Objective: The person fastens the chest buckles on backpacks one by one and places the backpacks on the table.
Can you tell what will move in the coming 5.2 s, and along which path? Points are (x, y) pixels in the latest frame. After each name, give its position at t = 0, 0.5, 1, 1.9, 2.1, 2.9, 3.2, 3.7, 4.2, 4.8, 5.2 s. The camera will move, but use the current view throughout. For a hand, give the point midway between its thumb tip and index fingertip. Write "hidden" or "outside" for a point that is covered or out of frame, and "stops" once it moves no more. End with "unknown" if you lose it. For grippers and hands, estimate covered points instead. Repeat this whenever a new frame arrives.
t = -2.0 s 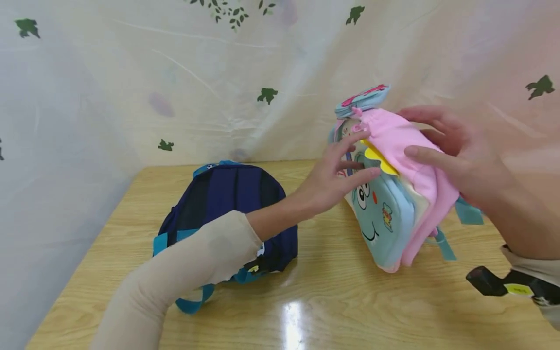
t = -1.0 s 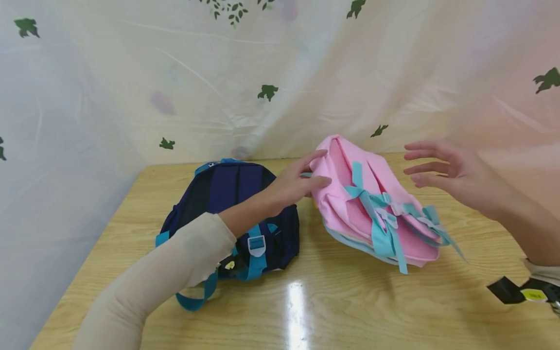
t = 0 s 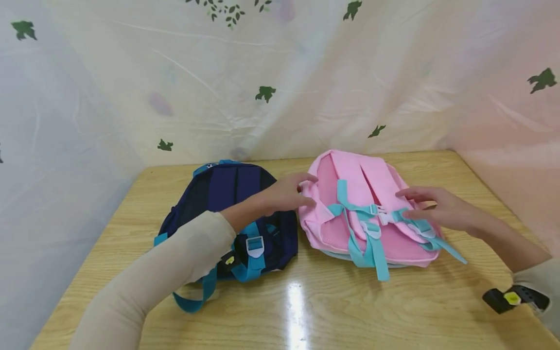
left hand: (318, 192) (325, 206) (335, 208) (338, 219) (342, 215) (353, 218) (357, 223) (356, 225) (351, 218) (362, 213) (359, 212)
right hand: (401, 205) (397, 221) (394, 223) (397, 223) (396, 226) (392, 221) (394, 221) (395, 220) (395, 218) (395, 218) (394, 213)

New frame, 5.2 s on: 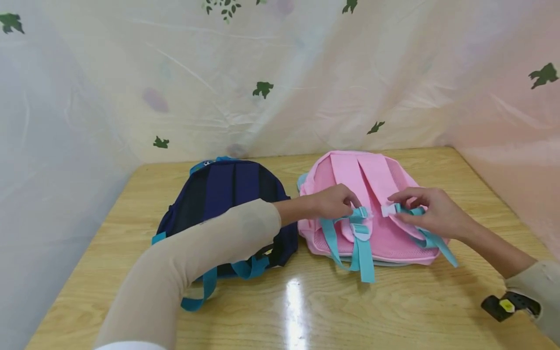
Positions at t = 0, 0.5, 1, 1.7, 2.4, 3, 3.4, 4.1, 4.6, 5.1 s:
right hand: (393, 211) (393, 209) (390, 209) (387, 207) (387, 203) (386, 203) (384, 204) (382, 205) stops

